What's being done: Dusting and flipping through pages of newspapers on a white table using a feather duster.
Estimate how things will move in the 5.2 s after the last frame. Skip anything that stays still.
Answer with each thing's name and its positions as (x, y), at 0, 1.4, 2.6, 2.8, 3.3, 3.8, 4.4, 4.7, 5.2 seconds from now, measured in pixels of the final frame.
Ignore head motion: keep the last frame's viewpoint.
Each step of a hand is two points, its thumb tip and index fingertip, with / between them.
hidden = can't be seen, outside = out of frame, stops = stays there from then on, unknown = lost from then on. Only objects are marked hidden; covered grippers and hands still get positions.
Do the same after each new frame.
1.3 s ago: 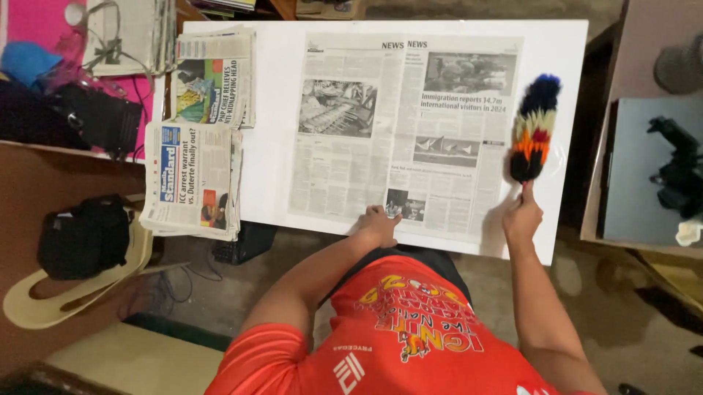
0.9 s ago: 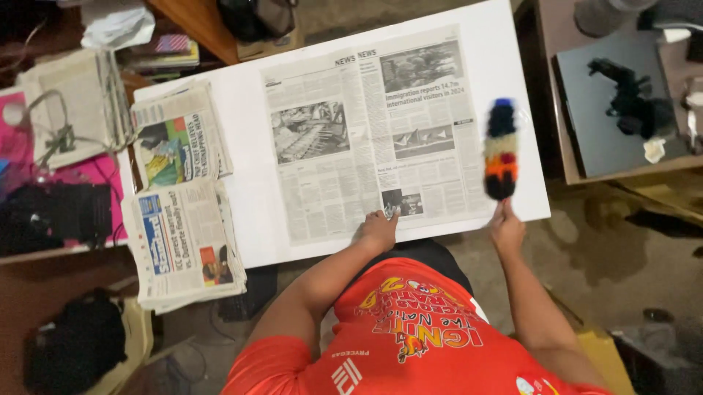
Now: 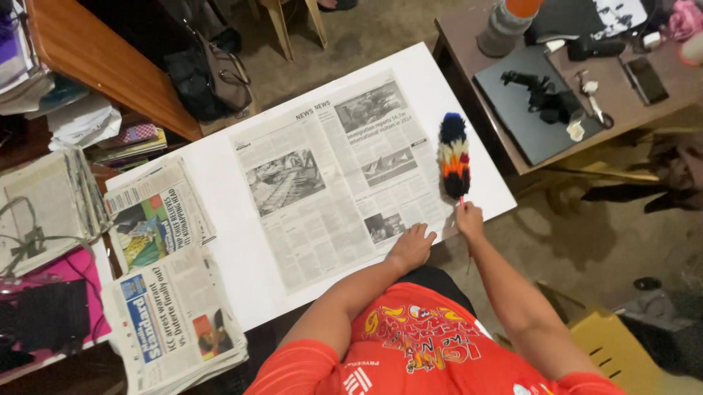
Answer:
multicolored feather duster: (455, 163) (476, 136) (480, 135) (481, 135) (486, 137) (484, 137) (401, 154) (386, 167) (359, 264)
open black-and-white newspaper: (335, 181) (370, 178) (370, 184) (369, 181) (372, 184) (366, 181) stops
left hand: (427, 249)/(432, 236) (449, 209)/(442, 206) (390, 223)/(391, 229) (355, 247)/(359, 256) (326, 288)/(332, 293) (316, 301)/(308, 304) (401, 242)/(383, 232) (374, 247)/(377, 243) (358, 334)/(360, 336)
right hand: (460, 203)/(461, 207) (473, 178)/(471, 186) (467, 186)/(484, 185) (471, 189)/(485, 185) (472, 190)/(485, 187) (472, 189)/(482, 188) (421, 203)/(418, 211) (384, 222)/(383, 229) (404, 221)/(393, 190)

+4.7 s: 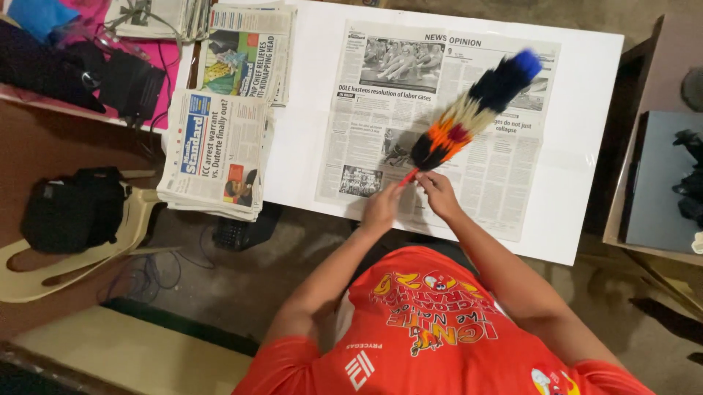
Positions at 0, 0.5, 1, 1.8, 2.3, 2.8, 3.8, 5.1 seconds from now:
multicolored feather duster: (464, 121) (373, 193) (379, 174) (389, 115) (411, 100) (402, 67) (385, 81) (373, 203)
left hand: (397, 188)/(402, 186) (334, 247)/(334, 249) (339, 225)/(339, 228) (352, 174)/(352, 177) (365, 148)/(367, 149) (358, 117)/(361, 121) (356, 136)/(360, 142) (340, 258)/(338, 256)
right hand: (422, 172)/(416, 177) (440, 184)/(451, 149) (441, 184)/(452, 148) (453, 183)/(455, 149) (442, 184)/(453, 149) (444, 183)/(453, 147) (443, 183)/(453, 148) (443, 186)/(456, 154)

